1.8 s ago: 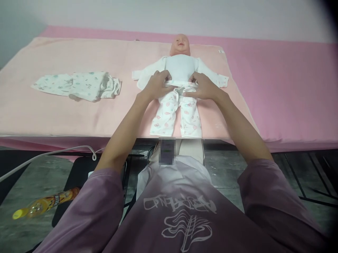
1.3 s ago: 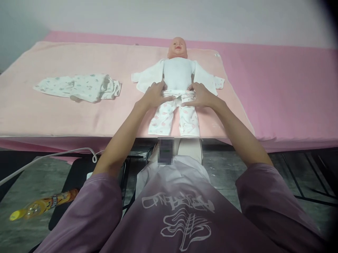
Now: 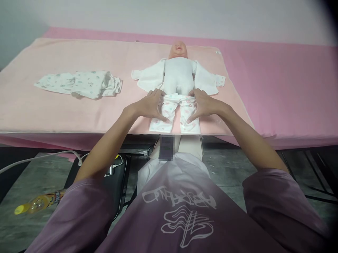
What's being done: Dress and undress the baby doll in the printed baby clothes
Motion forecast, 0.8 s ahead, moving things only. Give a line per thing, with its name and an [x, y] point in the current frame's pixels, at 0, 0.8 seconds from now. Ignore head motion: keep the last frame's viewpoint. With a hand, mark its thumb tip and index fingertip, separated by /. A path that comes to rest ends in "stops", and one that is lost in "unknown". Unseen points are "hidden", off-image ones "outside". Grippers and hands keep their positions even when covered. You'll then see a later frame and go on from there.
pink-print white baby pants: [176, 111] [177, 120]
left hand: [168, 124]/[167, 99] [166, 129]/[163, 115]
right hand: [187, 123]/[186, 98] [189, 128]/[190, 115]

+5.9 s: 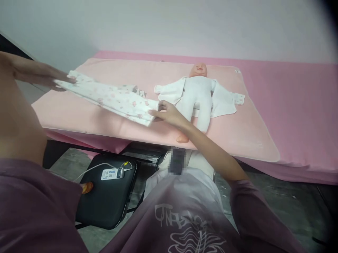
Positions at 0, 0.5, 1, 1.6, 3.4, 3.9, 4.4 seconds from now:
pink-print white baby pants: [108, 97] [106, 119] stops
pink-print white baby shirt: [222, 100] [222, 100] [222, 100] [176, 97] [220, 104] [214, 104] [214, 104]
right hand: [145, 112]/[155, 109] [142, 125]/[143, 116] [184, 92]/[185, 88] [178, 89]/[184, 84] [218, 88]/[216, 88] [225, 92]/[224, 90] [223, 94]/[224, 92]

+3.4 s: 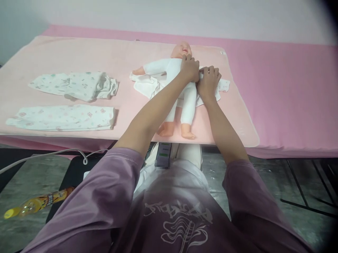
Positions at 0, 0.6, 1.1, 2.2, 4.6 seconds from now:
pink-print white baby shirt: [203, 91] [198, 92] [198, 92] [178, 87] [178, 87]
baby doll: [178, 79] [178, 82] [178, 81] [180, 79] [292, 95]
left hand: [203, 81]/[200, 67] [195, 71]/[192, 58] [194, 70]/[191, 58] [164, 66]/[156, 66] [212, 117]/[218, 111]
right hand: [200, 73]/[199, 73] [209, 78]/[207, 76] [207, 80]/[207, 78] [201, 69]/[209, 68] unknown

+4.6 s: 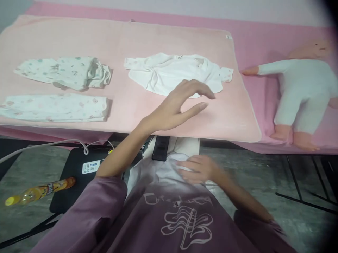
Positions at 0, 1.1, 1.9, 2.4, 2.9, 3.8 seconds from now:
left hand: [211, 107]/[218, 101] [146, 85]/[137, 78] [154, 76]/[138, 64] [149, 72]/[133, 66] [154, 54]/[151, 56] [154, 89]/[156, 79]

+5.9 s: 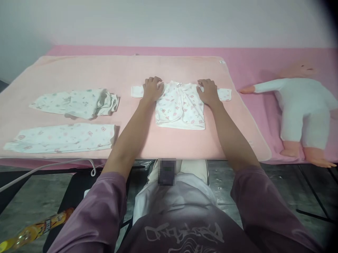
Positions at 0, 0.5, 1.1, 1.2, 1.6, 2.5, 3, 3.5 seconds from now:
left hand: [167, 82]/[166, 80] [174, 89]/[175, 89] [173, 93]/[174, 85] [172, 99]/[172, 88] [159, 125]/[158, 117] [153, 125]/[156, 117] [174, 108]/[175, 106] [187, 89]/[182, 91]
right hand: [196, 85]/[196, 82] [173, 111]/[178, 110] [179, 124]/[177, 119] [182, 125]/[179, 120] [178, 119]/[184, 121] [178, 109]/[181, 110] [185, 123]/[184, 121] [184, 124]/[183, 125]

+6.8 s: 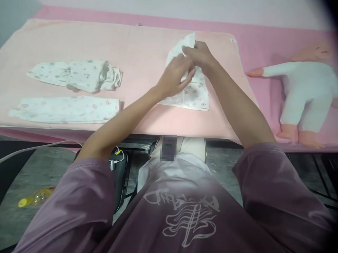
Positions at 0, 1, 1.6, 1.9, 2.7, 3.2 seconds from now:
pink-print white baby shirt: [189, 81] [187, 83] [183, 84] [184, 80] [182, 101] [171, 101]
left hand: [196, 70]/[197, 73] [190, 80]/[186, 80] [180, 69]/[173, 66] unknown
right hand: [183, 48]/[185, 51] [193, 70]/[198, 73] [196, 74]/[202, 73] [196, 72]/[201, 70] [196, 101]/[203, 90] [191, 101]/[187, 94]

